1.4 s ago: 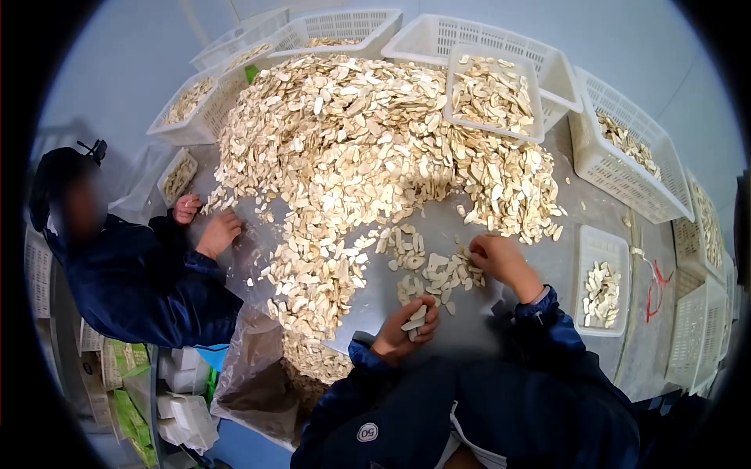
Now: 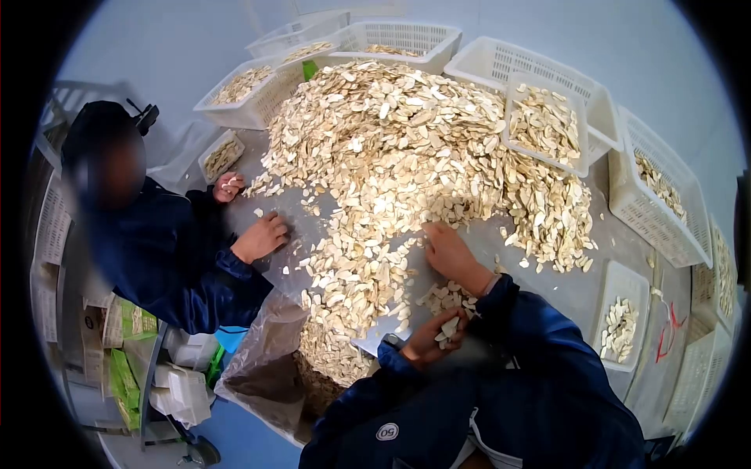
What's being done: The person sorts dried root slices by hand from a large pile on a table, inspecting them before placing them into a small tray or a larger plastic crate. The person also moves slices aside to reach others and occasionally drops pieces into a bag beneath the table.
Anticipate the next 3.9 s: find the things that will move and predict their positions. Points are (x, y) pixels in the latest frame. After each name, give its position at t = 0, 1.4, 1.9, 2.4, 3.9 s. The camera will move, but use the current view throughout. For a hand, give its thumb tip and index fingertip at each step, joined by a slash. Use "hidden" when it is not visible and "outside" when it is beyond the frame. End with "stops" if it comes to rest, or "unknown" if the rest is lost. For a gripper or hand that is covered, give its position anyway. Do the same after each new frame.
handful of dried root slices: (448, 332) (635, 312) hidden hidden hidden
small cluster of dried root slices: (447, 300) (473, 296) (441, 292) (428, 274) (424, 278)
left hand: (452, 312)/(459, 317) (517, 335)/(528, 319) (485, 290)/(485, 274) (440, 300)/(435, 284) (403, 309)/(404, 303)
right hand: (429, 247)/(426, 234) (649, 302)/(643, 291) (589, 306)/(594, 290) (500, 308)/(495, 296) (458, 283)/(457, 268)

